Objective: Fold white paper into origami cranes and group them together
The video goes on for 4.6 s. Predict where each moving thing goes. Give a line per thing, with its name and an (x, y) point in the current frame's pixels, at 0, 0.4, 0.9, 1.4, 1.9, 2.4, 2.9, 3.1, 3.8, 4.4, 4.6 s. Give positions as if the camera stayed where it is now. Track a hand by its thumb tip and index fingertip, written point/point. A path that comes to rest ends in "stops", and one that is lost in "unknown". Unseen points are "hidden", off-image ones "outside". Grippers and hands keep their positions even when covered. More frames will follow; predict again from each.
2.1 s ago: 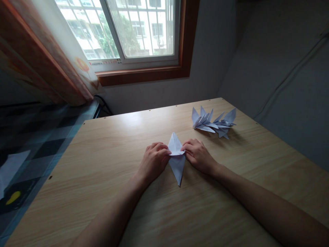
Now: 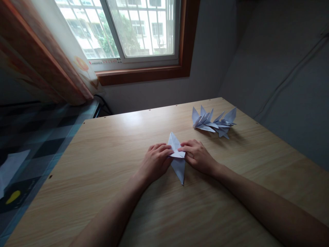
white origami crane: (177, 157) (177, 156) (176, 153) (176, 152) (176, 151) (176, 152) (176, 152) (175, 152) (175, 154) (176, 150) (176, 150)
left hand: (172, 157)/(175, 154) (171, 157)/(172, 137) (175, 160)/(175, 151) (167, 155)/(168, 143) (167, 154)/(167, 144) (166, 153)/(164, 141) (166, 152)/(167, 146) (165, 152)/(167, 152) (166, 159)/(172, 157) (176, 167)/(182, 164) (175, 168)/(181, 165)
right hand: (183, 154)/(177, 152) (182, 148)/(182, 147) (178, 159)/(177, 152) (183, 152)/(180, 142) (182, 151)/(179, 143) (183, 147)/(178, 139) (184, 146)/(180, 141) (186, 146)/(180, 142) (176, 169)/(179, 154) (181, 161)/(175, 151) (182, 160)/(178, 152)

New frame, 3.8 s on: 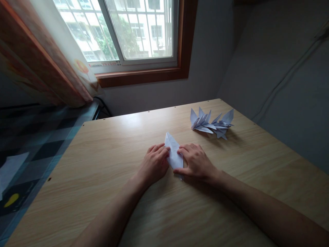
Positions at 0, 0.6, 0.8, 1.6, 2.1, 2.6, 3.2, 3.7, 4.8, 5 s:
left hand: (165, 160)/(171, 158) (175, 168)/(181, 165) (173, 169)/(180, 166) (170, 158)/(168, 163) (168, 159)/(175, 157) (169, 162)/(176, 158) (170, 163)/(177, 159) (171, 163)/(175, 162) stops
right hand: (175, 170)/(178, 156) (180, 162)/(174, 153) (181, 161)/(177, 153) (178, 158)/(183, 160) (177, 154)/(177, 149) (176, 152)/(174, 143) (179, 150)/(176, 152) (180, 155)/(174, 154) (181, 156)/(179, 154) (181, 157)/(180, 157)

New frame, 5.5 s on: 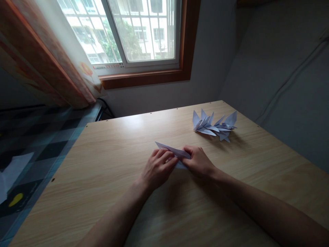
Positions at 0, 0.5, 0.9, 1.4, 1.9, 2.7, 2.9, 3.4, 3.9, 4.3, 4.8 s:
left hand: (175, 163)/(179, 161) (176, 165)/(178, 158) (179, 172)/(179, 168) (174, 166)/(177, 164) (177, 170)/(181, 163) (178, 171)/(184, 163) (179, 169)/(184, 165) (180, 167)/(181, 165) (173, 152)/(162, 146) (176, 154)/(176, 155) (176, 155)/(167, 151)
right hand: (182, 157)/(183, 161) (180, 159)/(181, 164) (183, 172)/(182, 170) (186, 162)/(189, 167) (187, 161)/(182, 154) (186, 157)/(181, 160) (187, 159)/(183, 161) (183, 160)/(182, 161) (179, 153)/(182, 155) (178, 153)/(179, 153) (178, 152)/(178, 156)

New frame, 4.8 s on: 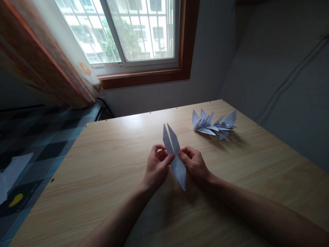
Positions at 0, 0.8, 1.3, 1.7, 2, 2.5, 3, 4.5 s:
left hand: (175, 155)/(166, 151) (171, 153)/(170, 161) (173, 154)/(172, 160) (171, 153)/(169, 161) (174, 157)/(172, 163) (176, 158)/(177, 161) (177, 156)/(172, 155) (173, 153)/(166, 150)
right hand: (178, 152)/(178, 156) (179, 162)/(174, 152) (179, 155)/(176, 152) (173, 162)/(175, 159) (176, 159)/(179, 162) (178, 162)/(177, 158) (177, 155)/(183, 148) (174, 161)/(174, 150)

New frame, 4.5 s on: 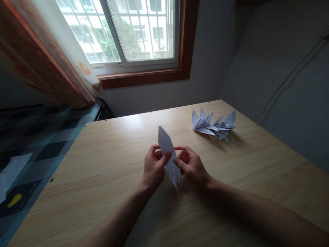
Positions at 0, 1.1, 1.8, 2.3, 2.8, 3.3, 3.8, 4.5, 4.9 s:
white origami crane: (169, 156) (173, 153) (175, 155) (176, 158) (175, 148) (171, 151) (171, 157) (175, 149) (172, 150)
left hand: (173, 153)/(165, 150) (173, 154)/(169, 151) (176, 159)/(173, 154) (175, 157)/(175, 155) (170, 159)/(176, 156) (173, 157)/(167, 150) (173, 156)/(171, 157) (161, 148)/(161, 148) (179, 160)/(175, 155)
right hand: (173, 161)/(173, 150) (178, 154)/(180, 150) (177, 155)/(177, 148) (177, 157)/(175, 155) (182, 158)/(176, 153) (176, 161)/(179, 160) (174, 160)/(176, 163) (177, 156)/(180, 158) (173, 165)/(175, 160)

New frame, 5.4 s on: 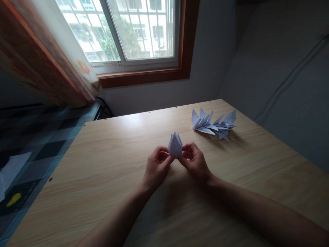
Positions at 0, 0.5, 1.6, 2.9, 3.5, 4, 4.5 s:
white origami crane: (175, 147) (177, 152) (175, 162) (175, 159) (174, 148) stops
left hand: (175, 155)/(171, 154) (176, 156)/(172, 158) (173, 158)/(175, 165) (173, 159)/(172, 162) (161, 146)/(158, 152) (158, 143)/(154, 150) (153, 142)/(149, 142)
right hand: (176, 156)/(181, 150) (179, 161)/(179, 157) (178, 160)/(180, 165) (178, 160)/(181, 166) (191, 140)/(190, 150) (194, 137)/(192, 145) (189, 141)/(189, 150)

